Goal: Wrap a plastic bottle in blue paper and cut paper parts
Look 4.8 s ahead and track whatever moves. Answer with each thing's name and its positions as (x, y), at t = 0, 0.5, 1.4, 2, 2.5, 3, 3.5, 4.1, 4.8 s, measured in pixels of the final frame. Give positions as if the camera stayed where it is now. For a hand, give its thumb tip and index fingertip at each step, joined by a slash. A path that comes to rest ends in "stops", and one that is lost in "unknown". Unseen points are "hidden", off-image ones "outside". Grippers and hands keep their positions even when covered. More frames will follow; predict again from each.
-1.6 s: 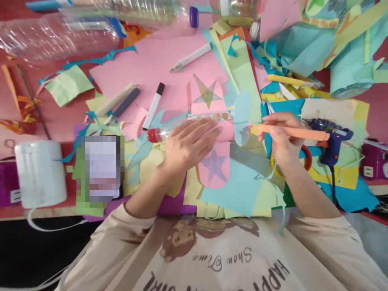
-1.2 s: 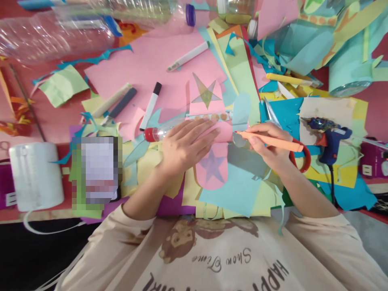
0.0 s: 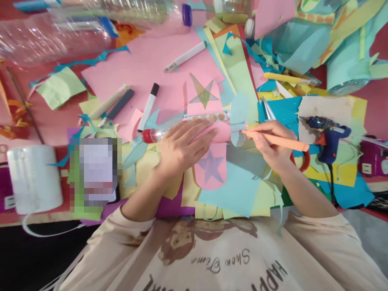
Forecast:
orange marker: (276, 140) (281, 138) (279, 144) (276, 145) (270, 148) (263, 152) (258, 153) (273, 150) (270, 148)
left hand: (206, 139)/(217, 131) (206, 139)/(221, 131) (205, 139)/(216, 129) (203, 136)/(216, 128) (204, 136)/(215, 129) (205, 136)/(214, 130) (205, 136)/(213, 128) (207, 140)/(218, 134) (208, 141)/(222, 137)
right hand: (252, 135)/(250, 134) (256, 133)/(253, 135) (259, 136)/(255, 131) (252, 135)/(253, 136) (247, 138)/(247, 140) (241, 143)/(241, 144) (236, 146)/(236, 145) (251, 141)/(250, 141) (248, 139)/(249, 139)

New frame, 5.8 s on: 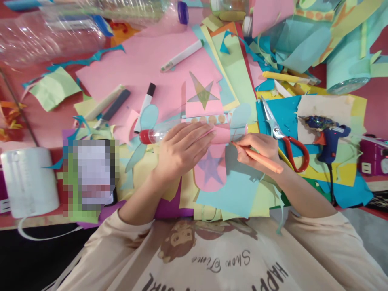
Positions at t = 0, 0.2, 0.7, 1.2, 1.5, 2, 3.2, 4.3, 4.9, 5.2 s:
orange marker: (259, 158) (267, 156) (268, 142) (267, 144) (270, 146) (272, 147) (258, 143) (270, 149) (278, 146) (269, 143)
left hand: (207, 141)/(217, 135) (207, 141)/(217, 133) (203, 139)/(221, 129) (202, 139)/(219, 129) (200, 138)/(219, 127) (200, 138)/(218, 124) (202, 138)/(217, 124) (200, 138)/(215, 124) (200, 139)/(218, 132) (200, 138)/(218, 132)
right hand: (238, 146)/(240, 152) (243, 147)/(244, 150) (247, 135)/(246, 131) (247, 136)/(247, 135) (248, 137)/(249, 139) (249, 138)/(253, 142) (240, 139)/(238, 133) (248, 139)/(252, 143) (255, 136)/(253, 134) (248, 135)/(247, 134)

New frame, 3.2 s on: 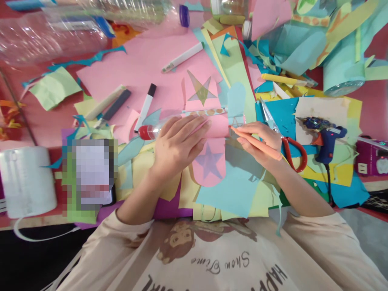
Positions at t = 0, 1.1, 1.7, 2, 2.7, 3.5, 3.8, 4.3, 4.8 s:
orange marker: (257, 143) (269, 149) (277, 145) (268, 143) stops
left hand: (202, 138)/(217, 124) (200, 138)/(215, 124) (200, 139)/(218, 131) (200, 138)/(218, 132) (198, 139)/(218, 131) (198, 139)/(217, 132) (197, 139)/(217, 131) (198, 138)/(215, 132) (198, 136)/(215, 124)
right hand: (239, 139)/(237, 133) (248, 139)/(251, 143) (254, 136)/(252, 134) (248, 135)/(246, 134) (247, 137)/(246, 136) (246, 137)/(245, 138) (247, 137)/(246, 137) (248, 138)/(247, 139) (245, 137)/(244, 137)

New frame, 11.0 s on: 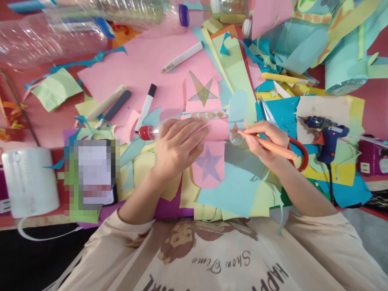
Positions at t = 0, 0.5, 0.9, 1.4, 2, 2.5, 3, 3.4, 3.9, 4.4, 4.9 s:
orange marker: (269, 145) (270, 145) (270, 144) (270, 145) (271, 145) (270, 147) (270, 147) (267, 147) (272, 145) (278, 146) (272, 145)

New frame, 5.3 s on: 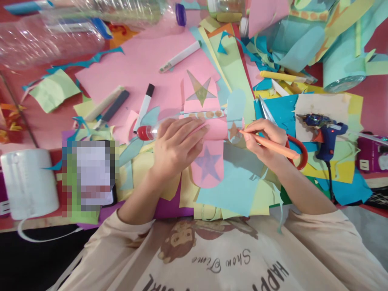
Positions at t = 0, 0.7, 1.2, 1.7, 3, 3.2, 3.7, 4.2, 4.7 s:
plastic bottle airplane with pink star wings: (197, 129) (197, 129) (197, 129) (197, 126) (197, 126) (197, 126) (197, 126) (197, 126) (211, 104)
orange marker: (270, 144) (271, 144) (272, 144) (268, 145) (269, 145) (270, 144) (269, 143) (276, 130) (261, 120)
left hand: (198, 137)/(214, 129) (198, 137)/(214, 129) (198, 137)/(215, 128) (203, 139)/(212, 122) (201, 138)/(212, 123) (201, 138)/(213, 124) (201, 138)/(212, 123) (199, 135)/(210, 122) (135, 127)/(141, 98)
right hand: (245, 135)/(246, 137) (245, 136)/(247, 137) (246, 135)/(248, 138) (243, 137)/(244, 136) (244, 136)/(246, 138) (244, 136)/(247, 138) (245, 134)/(245, 134) (259, 121)/(257, 110) (240, 126)/(254, 96)

